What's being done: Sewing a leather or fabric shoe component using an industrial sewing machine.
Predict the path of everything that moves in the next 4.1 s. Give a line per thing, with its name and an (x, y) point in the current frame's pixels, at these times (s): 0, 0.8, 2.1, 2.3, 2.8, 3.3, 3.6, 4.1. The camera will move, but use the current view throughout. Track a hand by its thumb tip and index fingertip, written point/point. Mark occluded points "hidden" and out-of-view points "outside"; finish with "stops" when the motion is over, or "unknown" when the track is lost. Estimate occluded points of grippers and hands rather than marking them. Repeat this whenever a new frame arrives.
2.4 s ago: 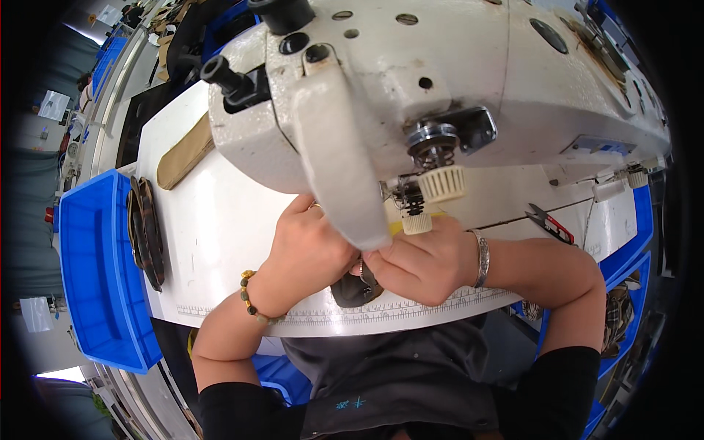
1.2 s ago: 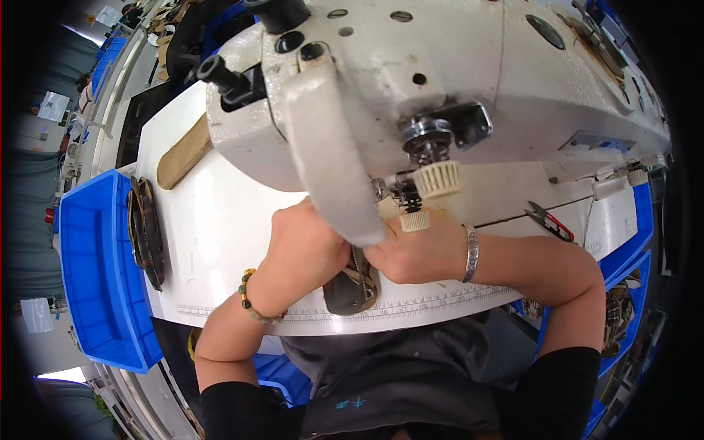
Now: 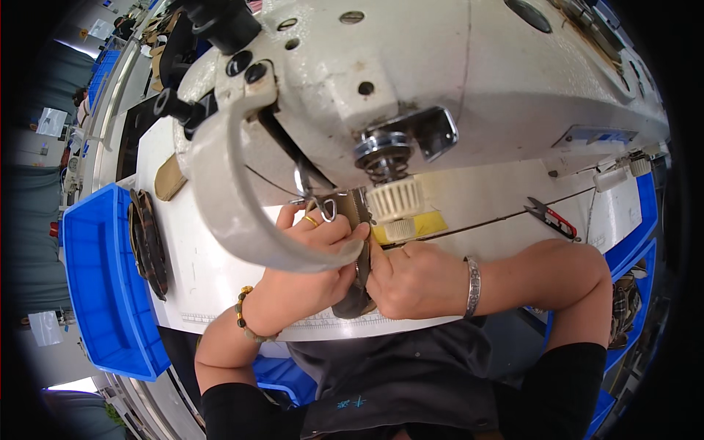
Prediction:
olive-brown fabric shoe piece with dark edging: (353, 253) (348, 231) (336, 214) (298, 211) (344, 214) (345, 213) (349, 213) (317, 208)
left hand: (346, 259)/(361, 232) (336, 240)/(349, 218) (341, 266)/(354, 242) (343, 264)/(353, 245) (346, 260)/(354, 247) (346, 257)/(351, 244) (356, 261)/(362, 246) (359, 253)/(363, 239)
right hand: (387, 284)/(391, 268) (384, 265)/(388, 254) (382, 268)/(387, 260) (381, 229)/(376, 218) (397, 308)/(400, 303) (387, 265)/(396, 265) (386, 271)/(392, 267) (391, 268)/(395, 262)

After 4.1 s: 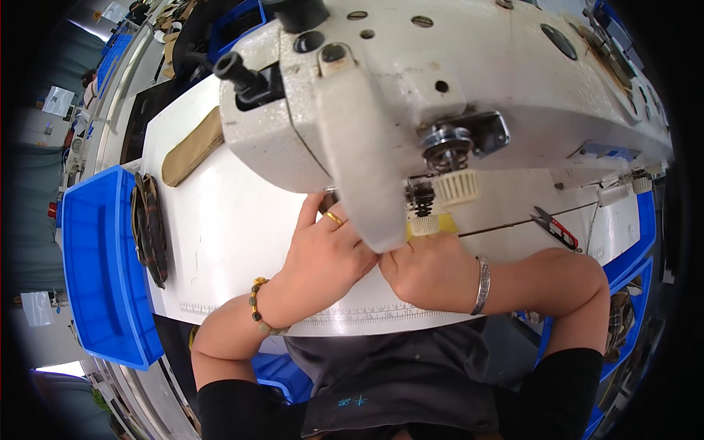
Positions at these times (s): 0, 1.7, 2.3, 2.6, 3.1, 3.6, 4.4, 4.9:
olive-brown fabric shoe piece with dark edging: (330, 202) hidden (280, 194) (278, 193) hidden hidden hidden (272, 183)
left hand: (369, 250)/(374, 237) (340, 224)/(363, 210) (354, 209)/(357, 204) (348, 218)/(351, 204) (327, 217)/(343, 195) (328, 220)/(340, 202) (344, 218)/(355, 204) (343, 221)/(358, 207)
right hand: (399, 267)/(404, 261) (391, 243)/(395, 242) (391, 230)/(398, 225) (396, 223)/(402, 221) (397, 214)/(401, 213) (396, 220)/(401, 212) (393, 226)/(394, 223) (389, 225)/(389, 223)

